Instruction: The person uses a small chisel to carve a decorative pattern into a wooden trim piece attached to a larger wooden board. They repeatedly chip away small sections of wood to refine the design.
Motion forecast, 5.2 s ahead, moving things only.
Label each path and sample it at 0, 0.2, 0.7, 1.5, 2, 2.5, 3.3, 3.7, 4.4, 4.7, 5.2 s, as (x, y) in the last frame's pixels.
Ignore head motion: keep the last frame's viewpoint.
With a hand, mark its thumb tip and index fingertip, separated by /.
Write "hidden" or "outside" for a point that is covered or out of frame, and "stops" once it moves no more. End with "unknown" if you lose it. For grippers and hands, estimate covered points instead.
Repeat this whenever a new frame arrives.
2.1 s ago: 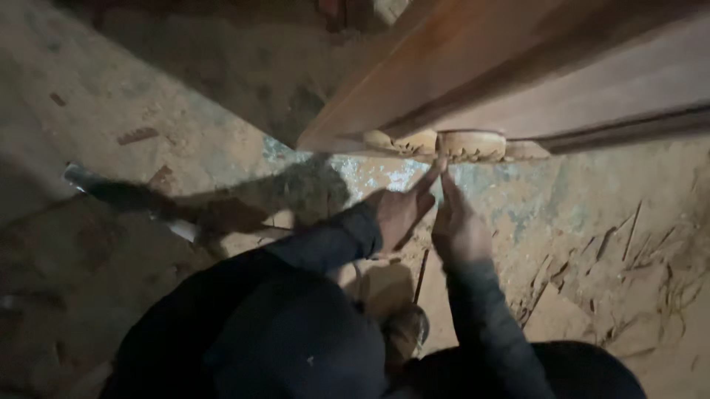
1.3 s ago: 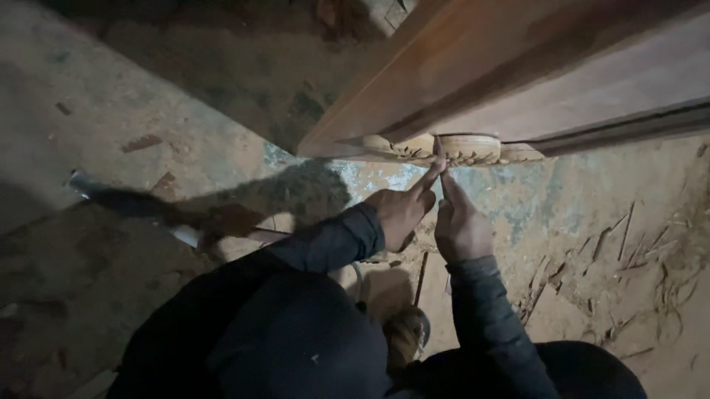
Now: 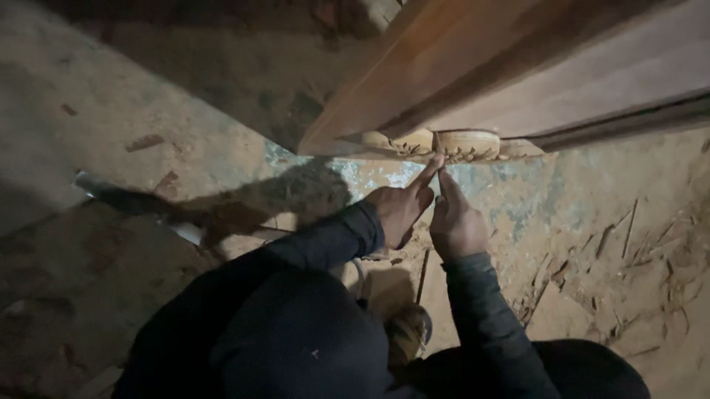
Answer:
small metal chisel / file: (442, 167) (442, 179) (446, 178) (453, 186) (468, 188) (477, 183) (479, 192) (480, 191) (502, 187) (499, 180) (508, 183)
left hand: (396, 227)/(425, 191) (401, 234)/(428, 199) (400, 239)/(429, 204) (403, 237)/(434, 202) (415, 233)/(444, 202) (421, 240)/(454, 207) (433, 247)/(456, 216) (436, 255)/(460, 225) (448, 248)/(479, 210) (444, 242)/(474, 208) (454, 230)/(480, 199)
right hand: (441, 199)/(443, 172) (441, 205)/(443, 178) (448, 212)/(450, 185) (458, 216)/(461, 189) (469, 219)/(471, 193) (475, 220)/(480, 194) (480, 227)/(483, 199) (480, 228)/(483, 199) (502, 222)/(503, 195) (502, 218)/(501, 191) (509, 214)/(515, 189)

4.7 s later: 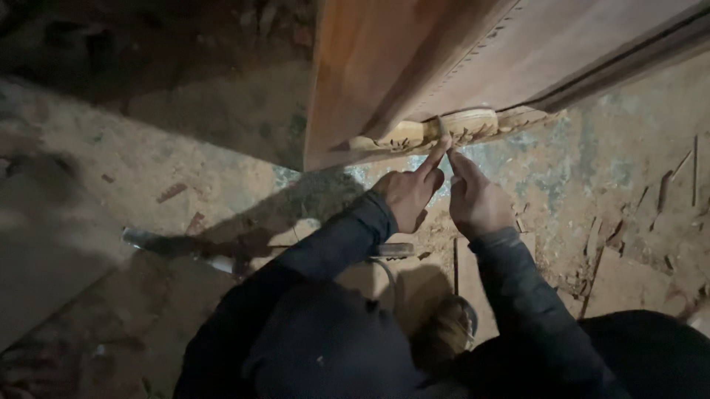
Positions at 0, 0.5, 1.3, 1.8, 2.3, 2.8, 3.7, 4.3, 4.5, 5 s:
small metal chisel / file: (448, 149) (460, 149) (474, 157) (493, 140) (511, 142) (525, 152) outside outside outside (645, 134)
left hand: (411, 220)/(434, 181) (419, 207)/(440, 172) (436, 200)/(454, 175) (441, 196)/(467, 166) (459, 194)/(484, 167) (478, 199)/(501, 176) (497, 198)/(512, 169) (592, 239)/(574, 208) (589, 287)/(555, 265) (563, 217)/(559, 145)
right hand: (456, 184)/(451, 159) (466, 179)/(469, 154) (479, 181)/(482, 160) (493, 175)/(495, 153) (510, 171)/(515, 150) (524, 180)/(526, 159) outside outside outside (652, 168)/(645, 137)

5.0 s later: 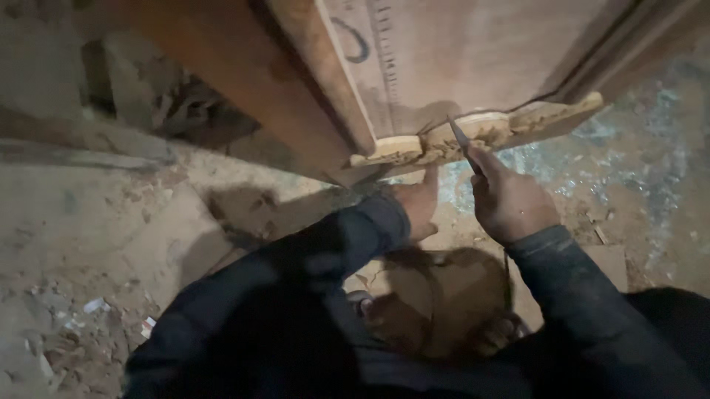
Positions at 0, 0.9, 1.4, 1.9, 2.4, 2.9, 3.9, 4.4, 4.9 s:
small metal chisel / file: (465, 145) (392, 168) (359, 180) (320, 184) (331, 193) (399, 161) (397, 204) (419, 185) (425, 169)
left hand: (433, 229)/(426, 160) (388, 247)/(398, 203) (379, 308)/(378, 279) (311, 299)/(319, 277) (284, 281)/(296, 267) (272, 261)/(299, 237) (321, 145)/(337, 123) unknown
right hand: (475, 178)/(472, 147) (399, 193)/(398, 169) (365, 204)/(373, 183) (319, 209)/(324, 179) (333, 220)/(341, 191) (393, 194)/(415, 161) (386, 247)/(402, 196) (408, 228)/(421, 190) (414, 204)/(425, 167)

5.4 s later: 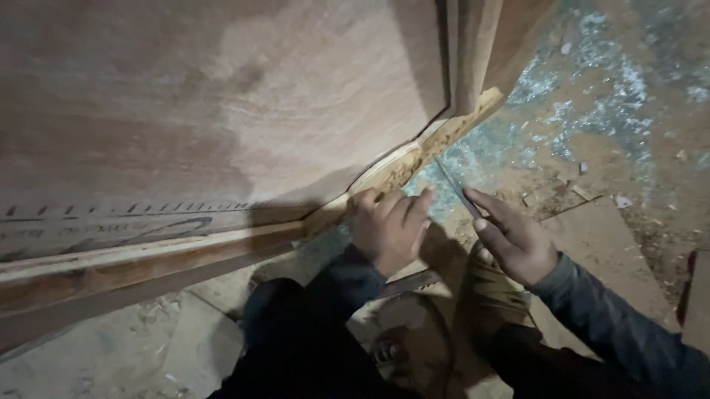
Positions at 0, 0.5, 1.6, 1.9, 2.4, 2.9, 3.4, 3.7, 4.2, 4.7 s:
small metal chisel / file: (457, 187) (410, 182) (391, 184) (390, 186) (390, 198) (393, 194) (390, 190) (384, 195) (375, 206) (375, 215)
left hand: (424, 216)/(428, 187) (402, 220)/(408, 176) (373, 247)/(386, 187) (374, 250)/(384, 189) (371, 256)/(386, 192) (375, 257)/(383, 192) (368, 256)/(379, 198) (370, 263)/(374, 203) (368, 265)/(369, 206) (361, 273)/(368, 213)
right hand: (481, 231)/(471, 200) (430, 214)/(424, 180) (409, 220)/(402, 196) (410, 222)/(404, 198) (408, 226)/(401, 202) (413, 227)/(408, 199) (419, 230)/(414, 207) (410, 231)/(402, 208) (396, 245)/(383, 217) (395, 244)/(382, 217)

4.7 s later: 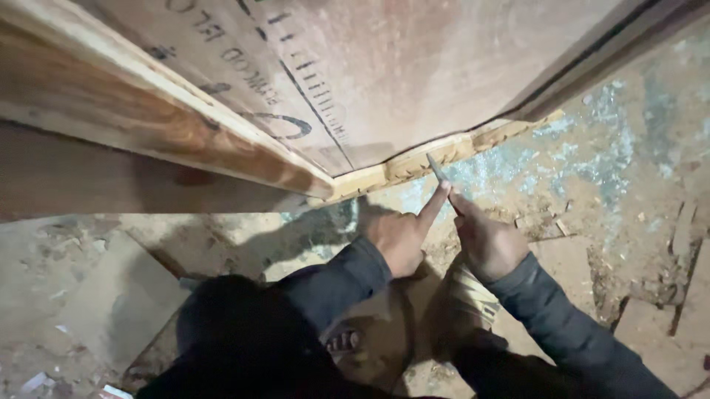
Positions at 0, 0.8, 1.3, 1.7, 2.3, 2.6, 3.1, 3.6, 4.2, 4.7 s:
small metal chisel / file: (445, 184) (446, 178) (452, 182) (460, 171) (466, 169) (466, 174) (468, 176) (470, 176) (472, 180) (476, 164)
left hand: (408, 239)/(436, 180) (420, 244)/(440, 174) (418, 240)/(448, 178) (426, 240)/(451, 172) (430, 233)/(461, 166) (430, 237)/(461, 173) (430, 229)/(464, 168) (436, 235)/(467, 163) (442, 235)/(471, 167) (443, 230)/(472, 163)
right hand: (459, 217)/(455, 187) (459, 217)/(456, 190) (464, 222)/(461, 195) (472, 209)/(472, 187) (476, 203)/(475, 180) (475, 215)/(472, 193) (474, 207)/(476, 183) (476, 207)/(476, 181) (479, 208)/(478, 184) (486, 197)/(482, 176)

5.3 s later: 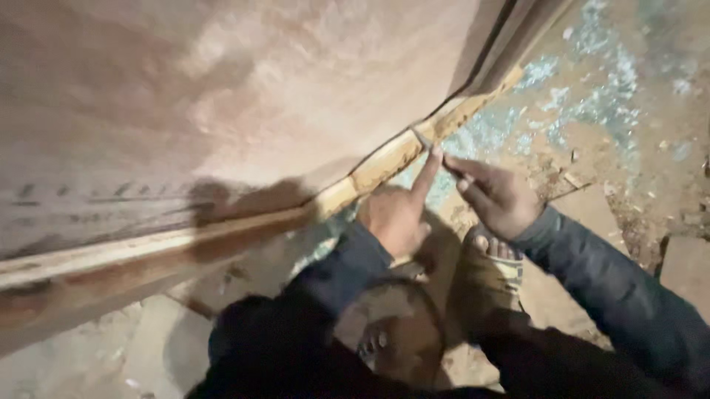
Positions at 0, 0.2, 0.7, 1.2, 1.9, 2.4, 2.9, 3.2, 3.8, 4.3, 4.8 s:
small metal chisel / file: (438, 154) (439, 153) (443, 164) (444, 159) (445, 161) (445, 159) (448, 155) (451, 152) (452, 154) (451, 152) (463, 166)
left hand: (425, 228)/(432, 149) (420, 226)/(432, 149) (426, 233)/(434, 154) (428, 235)/(438, 155) (427, 228)/(442, 152) (429, 236)/(436, 155) (436, 229)/(447, 147) (438, 230)/(447, 146) (440, 226)/(450, 142) (445, 223)/(446, 140) (462, 207)/(482, 144)
right hand: (465, 188)/(455, 165) (461, 188)/(455, 163) (464, 189)/(455, 164) (465, 192)/(455, 166) (468, 189)/(458, 164) (464, 191)/(457, 164) (470, 194)/(463, 170) (469, 187)/(463, 162) (472, 185)/(464, 163) (472, 187)/(458, 161) (483, 208)/(469, 177)

